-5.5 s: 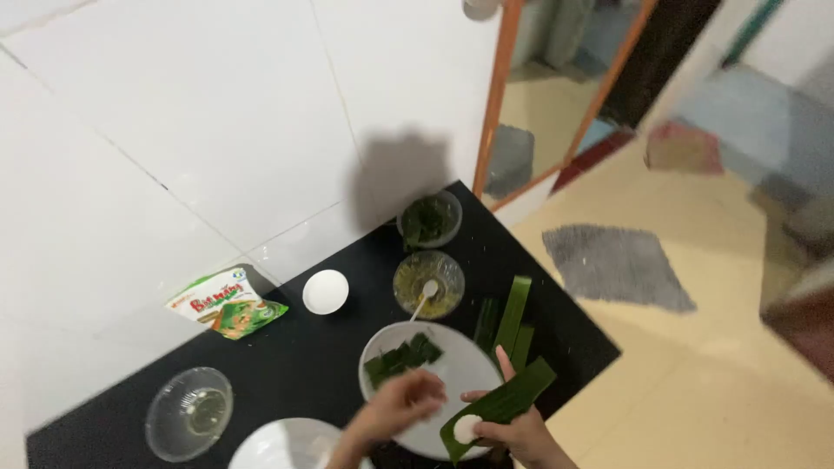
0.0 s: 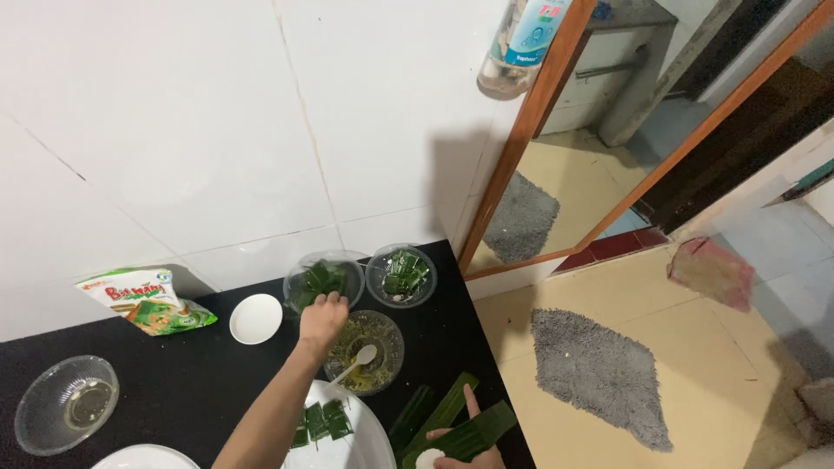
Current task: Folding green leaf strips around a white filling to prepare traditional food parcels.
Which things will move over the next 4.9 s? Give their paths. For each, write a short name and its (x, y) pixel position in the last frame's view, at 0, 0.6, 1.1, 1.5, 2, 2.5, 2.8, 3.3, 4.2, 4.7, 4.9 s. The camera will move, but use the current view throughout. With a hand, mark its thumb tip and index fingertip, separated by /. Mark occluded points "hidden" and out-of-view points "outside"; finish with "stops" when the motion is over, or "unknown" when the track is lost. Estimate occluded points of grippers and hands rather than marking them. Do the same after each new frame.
thin green leaf tie: hidden hidden (346, 437) outside outside hidden hidden hidden hidden hidden hidden
left hand: (335, 312)/(338, 308) (392, 314)/(394, 296) (294, 431)/(304, 405) outside outside outside outside outside outside outside outside

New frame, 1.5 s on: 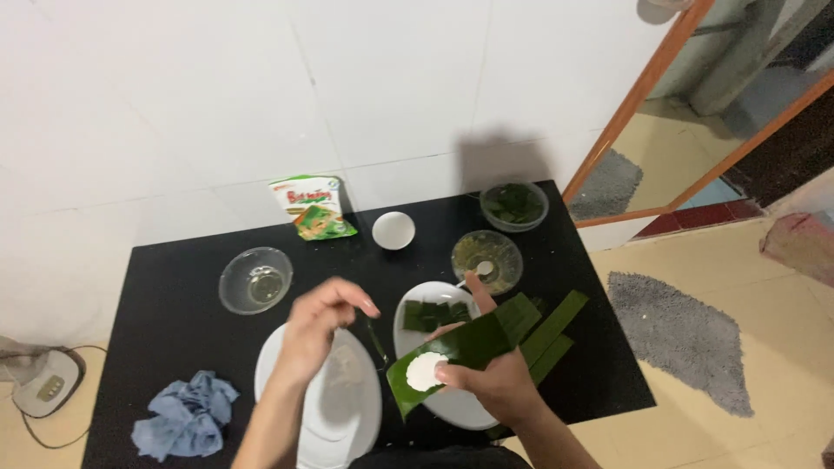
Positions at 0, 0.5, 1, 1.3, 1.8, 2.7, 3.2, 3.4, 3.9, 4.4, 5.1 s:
green leaf strip with white dough: (456, 352) (400, 370) (415, 377) (443, 370) (466, 373) (458, 371) (454, 365) (459, 361) (459, 370) (461, 373) (537, 350)
thin green leaf tie: (377, 341) (354, 436) hidden hidden hidden hidden hidden hidden hidden hidden (285, 371)
left hand: (351, 317)/(369, 310) (336, 395)/(325, 414) (370, 390)/(349, 415) (385, 382)/(364, 407) (406, 381)/(379, 404) (397, 376)/(373, 400) (398, 377)/(369, 400) (396, 376)/(367, 398) (388, 376)/(360, 397) (371, 368)/(364, 387) (403, 403)/(402, 396)
right hand: (438, 361)/(471, 275) (371, 386)/(421, 302) (414, 368)/(436, 319) (419, 375)/(445, 318) (446, 374)/(466, 326) (443, 380)/(465, 326) (444, 369)/(463, 324) (444, 368)/(461, 325) (452, 388)/(455, 328) (479, 355)/(449, 340) (604, 348)/(552, 321)

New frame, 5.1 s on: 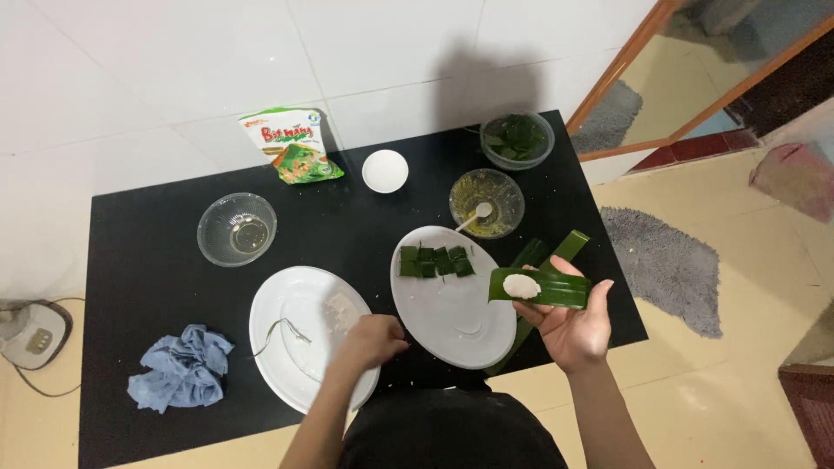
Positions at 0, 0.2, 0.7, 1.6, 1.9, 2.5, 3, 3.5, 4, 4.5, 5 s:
green leaf strip with white dough: (540, 288) (554, 287) (612, 294) (552, 253) (528, 250) (530, 250) (530, 252) (533, 253) (527, 256) (525, 256) (540, 254)
white plastic spoon: (474, 218) (474, 218) (474, 218) (464, 216) (471, 227) (485, 227) (490, 234) (476, 230) (477, 226) (479, 237) (492, 217)
left hand: (404, 347)/(402, 340) (426, 343)/(425, 339) (471, 239)/(450, 231) (463, 216)/(461, 216) (463, 227)/(462, 227) (468, 231)/(469, 229) (474, 237)/(475, 234) (465, 237)/(465, 234) (463, 237)/(462, 232) (461, 237)/(465, 234) (464, 229)/(468, 223)
right hand: (609, 283)/(554, 259) (625, 286)/(568, 261) (677, 287)/(616, 267) (579, 229)/(548, 239) (552, 227)/(523, 235) (554, 231)/(522, 235) (555, 232)/(524, 234) (556, 236)/(524, 237) (554, 238)/(520, 238) (552, 239)/(518, 239) (578, 243)/(539, 234)

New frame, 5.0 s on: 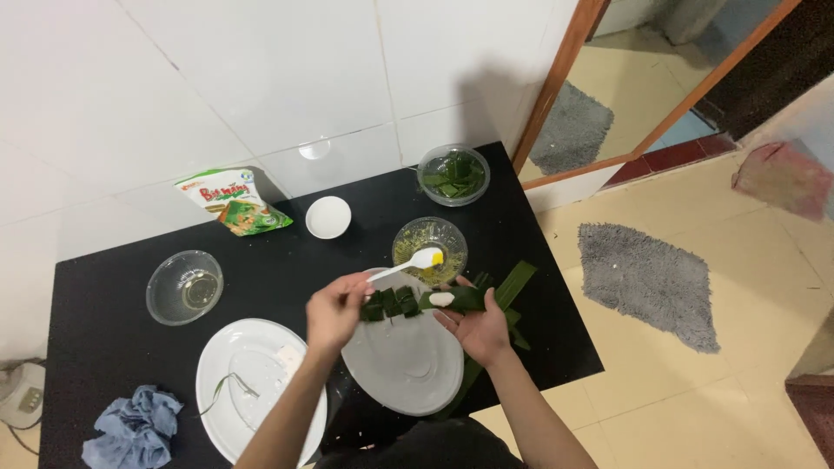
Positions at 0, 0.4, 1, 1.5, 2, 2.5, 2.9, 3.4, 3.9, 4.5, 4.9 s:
green leaf strip with white dough: (456, 300) (427, 305) (413, 316) (415, 323) (424, 329) (448, 348) (452, 343) (447, 326) (412, 327) (414, 325) (405, 327)
white plastic spoon: (407, 266) (374, 296) (359, 305) (366, 312) (370, 295) (400, 255) (412, 261) stops
left hand: (364, 286)/(369, 278) (309, 318)/(322, 310) (262, 335)/(284, 326) (267, 342)/(290, 335) (298, 326)/(308, 314) (369, 283)/(372, 275) (388, 313)/(425, 327) (381, 331)/(400, 329) (369, 328)/(385, 330) (368, 330)/(386, 332) (366, 332)/(381, 338)
right hand: (491, 286)/(456, 279) (468, 292)/(429, 272) (456, 307)/(417, 289) (461, 314)/(422, 295) (471, 324)/(433, 302) (493, 345)/(456, 325) (502, 336)/(460, 319) (440, 319)/(440, 299) (416, 321)/(417, 298) (367, 369)/(400, 349) (367, 377)/(399, 348)

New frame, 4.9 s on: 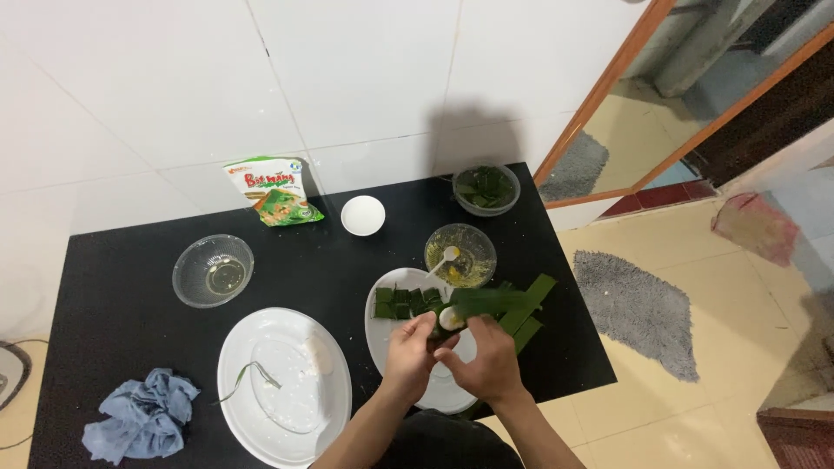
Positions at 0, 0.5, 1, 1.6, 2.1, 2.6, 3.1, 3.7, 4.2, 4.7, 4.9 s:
green leaf strip with white dough: (472, 310) (467, 309) (474, 303) (489, 295) (472, 282) (443, 317) (434, 330) (435, 334) (423, 334) (434, 381) (434, 382)
left hand: (432, 313)/(446, 320) (429, 311)/(442, 315) (426, 321)/(440, 320) (449, 329)/(447, 319) (447, 330)/(453, 322) (433, 321)/(422, 344) (434, 323)/(422, 344) (432, 326)/(420, 353) (427, 338)/(412, 365) (422, 341)/(436, 328) (411, 342)/(435, 326)
right hand: (438, 352)/(462, 330) (458, 342)/(478, 340) (450, 342)/(471, 336) (447, 339)/(465, 341) (460, 333)/(478, 297) (450, 354)/(446, 309) (442, 369)/(446, 316) (428, 378)/(428, 330) (435, 356)/(419, 345) (445, 343)/(419, 343) (445, 346)/(421, 345)

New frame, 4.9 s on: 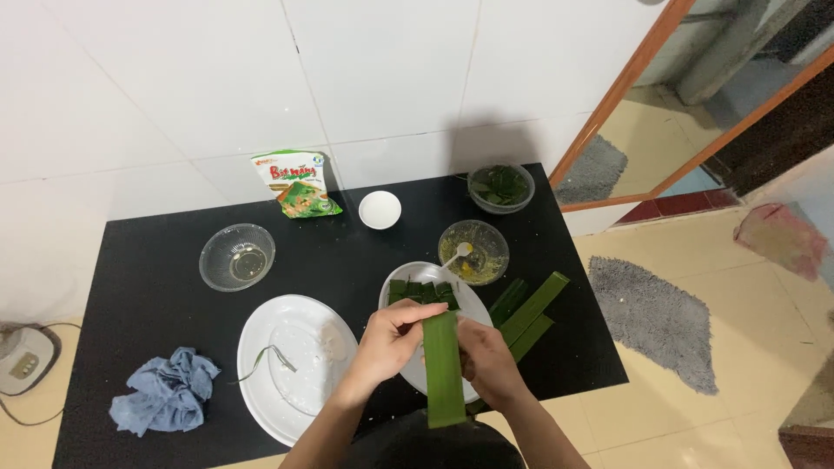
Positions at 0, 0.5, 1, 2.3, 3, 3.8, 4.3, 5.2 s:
green leaf strip with white dough: (443, 360) (436, 358) (444, 361) (528, 316) (490, 302) (408, 290) (382, 287) (389, 293)
left hand: (422, 321)/(446, 306) (416, 322)/(444, 304) (436, 317)/(447, 311) (505, 283)/(508, 289) (459, 279)/(465, 284) (403, 290)/(391, 309) (384, 284)/(387, 290) (384, 289)/(384, 287)
right hand: (454, 326)/(431, 326) (436, 354)/(433, 316) (435, 362)/(433, 327) (532, 319)/(523, 286) (503, 311)/(495, 272) (433, 303)/(446, 290) (404, 288)/(414, 275) (401, 292)/(396, 293)

